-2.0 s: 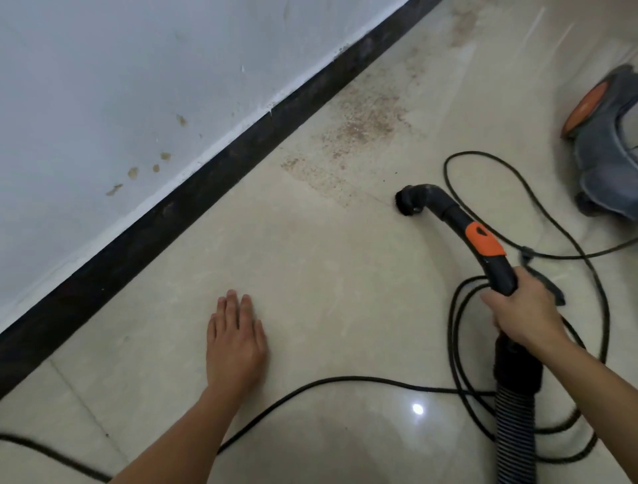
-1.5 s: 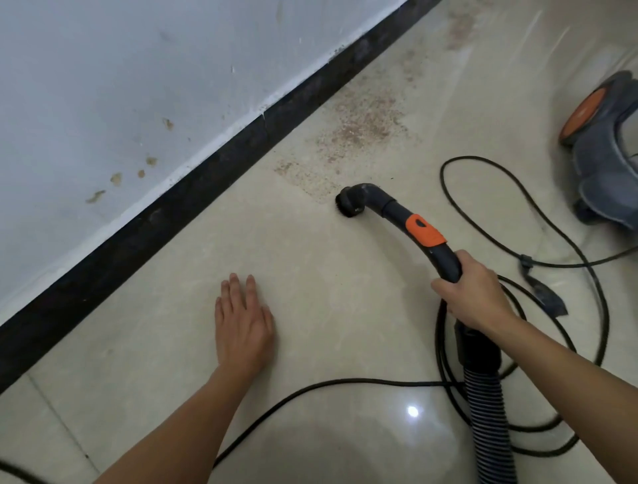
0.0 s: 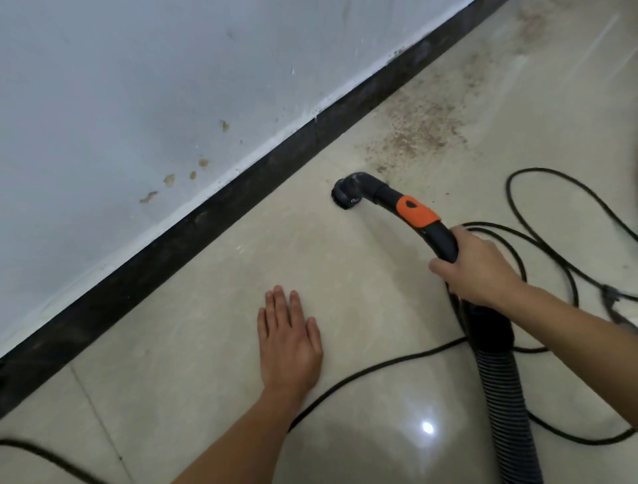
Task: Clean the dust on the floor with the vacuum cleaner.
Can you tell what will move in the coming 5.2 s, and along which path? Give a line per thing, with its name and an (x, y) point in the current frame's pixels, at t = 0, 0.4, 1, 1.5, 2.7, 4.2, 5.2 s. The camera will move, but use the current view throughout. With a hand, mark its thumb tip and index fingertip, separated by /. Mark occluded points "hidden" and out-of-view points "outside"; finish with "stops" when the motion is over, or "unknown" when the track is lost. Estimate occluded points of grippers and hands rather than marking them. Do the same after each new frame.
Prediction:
black and orange vacuum hose handle with brush nozzle: (418, 213) (417, 221) (521, 232) (478, 213) (404, 170) (439, 115) (529, 177)
left hand: (309, 317)/(291, 291) (310, 314)/(291, 289) (340, 243)/(321, 223) (342, 239)/(319, 229) (342, 236)/(319, 227) (360, 199)/(353, 185) (359, 199)/(352, 186)
right hand: (433, 262)/(445, 249) (433, 275)/(432, 246) (537, 288)/(539, 258) (494, 263)/(495, 230) (429, 210)/(421, 185) (446, 156)/(453, 141) (546, 224)/(543, 199)

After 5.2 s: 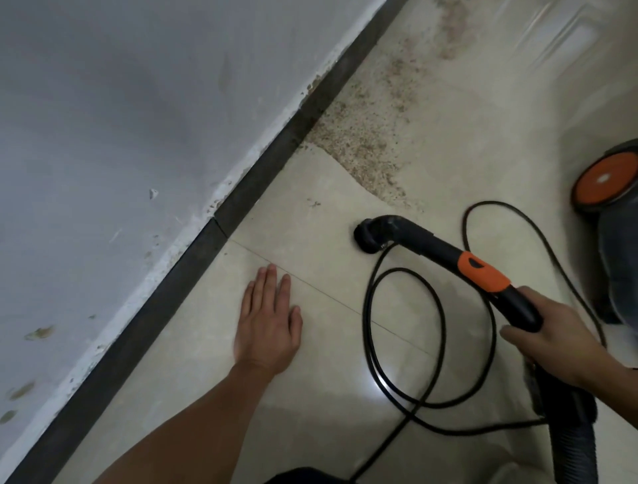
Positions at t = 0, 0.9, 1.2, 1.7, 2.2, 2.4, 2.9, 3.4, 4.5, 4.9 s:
black and orange vacuum hose handle with brush nozzle: (483, 273) (364, 220) (347, 241) (438, 256) (545, 261) (514, 243) (468, 207) (429, 172) (383, 209) (511, 224)
left hand: (294, 308)/(282, 279) (295, 304)/(285, 280) (277, 315)/(270, 297) (277, 298)/(271, 283) (298, 260)/(283, 240) (298, 260)/(284, 239) (298, 259)/(284, 239) (300, 258)/(285, 240) (292, 270)/(286, 247) (293, 256)/(287, 246)
right hand: (505, 336)/(502, 311) (392, 265)/(394, 248) (382, 283)/(380, 265) (463, 312)/(468, 298) (547, 323)/(557, 307) (514, 300)/(528, 291) (472, 260)/(482, 253) (437, 220)/(447, 212) (406, 257)/(410, 242) (511, 280)/(527, 272)

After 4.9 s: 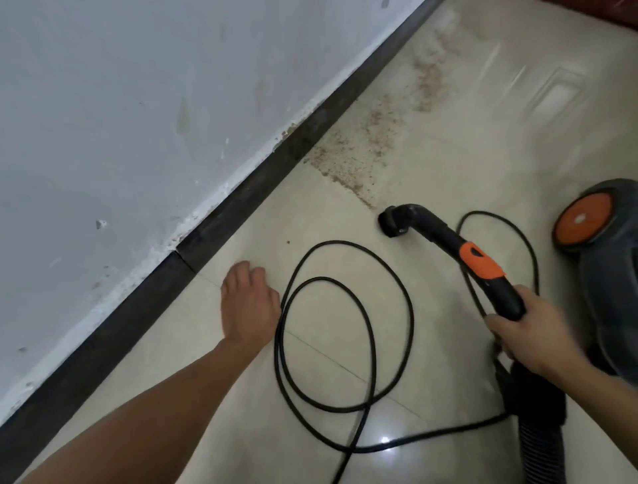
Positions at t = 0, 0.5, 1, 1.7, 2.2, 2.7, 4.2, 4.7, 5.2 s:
black and orange vacuum hose handle with brush nozzle: (481, 262) (425, 202) (377, 163) (389, 194) (386, 122) (404, 222) (386, 210) (462, 206) (415, 155)
left hand: (262, 293)/(257, 283) (284, 271)/(272, 254) (286, 270)/(274, 252) (284, 273)/(274, 253) (283, 271)/(275, 255) (251, 303)/(248, 291) (269, 298)/(264, 281) (314, 242)/(303, 224) (317, 237)/(303, 225)
right hand: (487, 322)/(501, 314) (429, 250)/(439, 240) (383, 207)/(392, 197) (399, 241)/(404, 231) (386, 182)/(391, 168) (418, 275)/(423, 263) (402, 260)/(409, 248) (462, 256)/(473, 248) (417, 197)/(426, 188)

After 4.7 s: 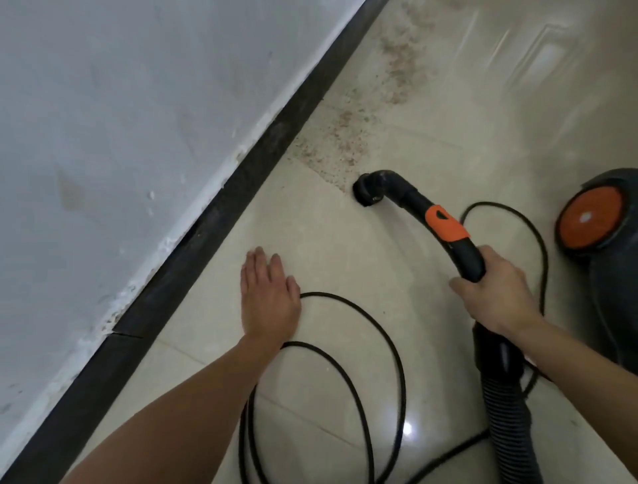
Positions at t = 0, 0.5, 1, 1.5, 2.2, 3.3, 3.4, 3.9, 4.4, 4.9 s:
black and orange vacuum hose handle with brush nozzle: (447, 225) (388, 167) (359, 218) (428, 229) (539, 438) (461, 263) (485, 292) hidden hidden hidden
grey wheeled vacuum cleaner canister: (606, 245) (606, 245) (606, 245) (606, 245) (606, 245) (606, 245) (606, 245) (606, 245) outside outside
left hand: (286, 280)/(271, 260) (287, 276)/(273, 260) (287, 276)/(273, 262) (286, 279)/(271, 261) (297, 340)/(286, 314) (292, 370)/(290, 340) (316, 371)/(312, 360) unknown
right hand: (452, 283)/(464, 272) (395, 215)/(405, 203) (381, 270)/(386, 254) (441, 287)/(453, 275) outside (474, 329)/(485, 312) (513, 370)/(522, 346) unknown

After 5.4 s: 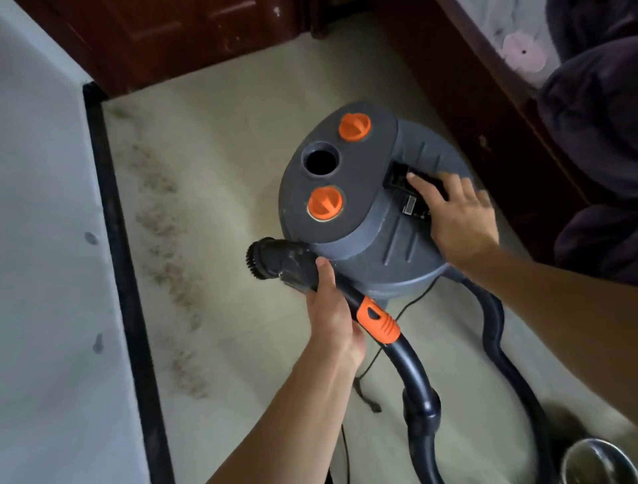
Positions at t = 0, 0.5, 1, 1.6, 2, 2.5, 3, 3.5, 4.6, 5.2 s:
black and orange vacuum hose handle with brush nozzle: (378, 321) (356, 190) (329, 199) (247, 334) (254, 334) (260, 330) (262, 375) (246, 365) (198, 372) (215, 385)
grey wheeled vacuum cleaner canister: (374, 205) (360, 147) (348, 141) (294, 213) stops
left hand: (324, 259)/(335, 261) (308, 141)/(320, 151) (282, 161)/(290, 172) (183, 347)/(198, 348) (224, 437)/(226, 442) (216, 437)/(203, 440) (214, 442)/(205, 443) stops
right hand: (444, 224)/(417, 177) (411, 110)/(389, 64) (392, 90)/(376, 41) (268, 353)/(264, 343) (272, 351)/(269, 345) (278, 339)/(274, 337) (280, 382)/(277, 377) (265, 374)/(262, 371) (217, 379)/(215, 375) (236, 389)/(233, 386)

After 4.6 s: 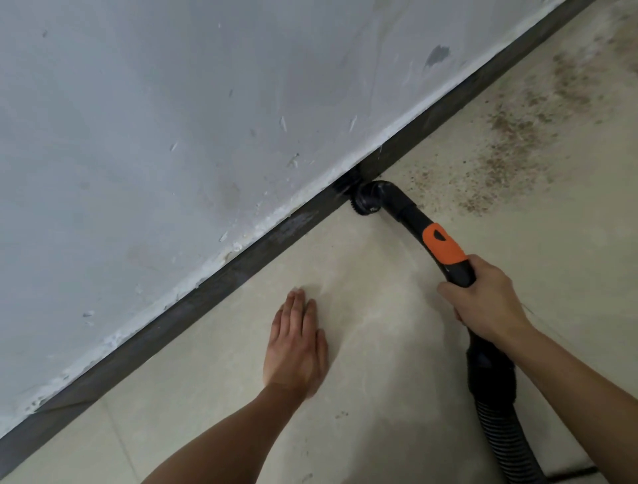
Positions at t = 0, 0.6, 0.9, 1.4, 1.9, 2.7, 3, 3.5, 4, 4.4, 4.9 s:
black and orange vacuum hose handle with brush nozzle: (444, 245) (442, 292) (613, 358) (551, 311) (510, 252) (432, 262) (558, 317) (595, 291) (515, 209) (467, 223) (500, 238)
left hand: (320, 331)/(309, 308) (320, 330)/(309, 307) (318, 328)/(307, 312) (339, 289)/(327, 266) (339, 291)/(327, 269) (340, 290)/(328, 267) (340, 291)/(327, 268) (350, 287)/(334, 268) (353, 282)/(335, 261) stops
right hand: (443, 288)/(453, 282) (454, 340)/(462, 331) (617, 420)/(623, 407) (546, 361)/(559, 357) (508, 296)/(520, 292) (440, 305)/(450, 299) (558, 370)/(569, 363) (584, 336)/(596, 335) (507, 250)/(517, 247) (465, 265)/(476, 259) (492, 281)/(508, 272)

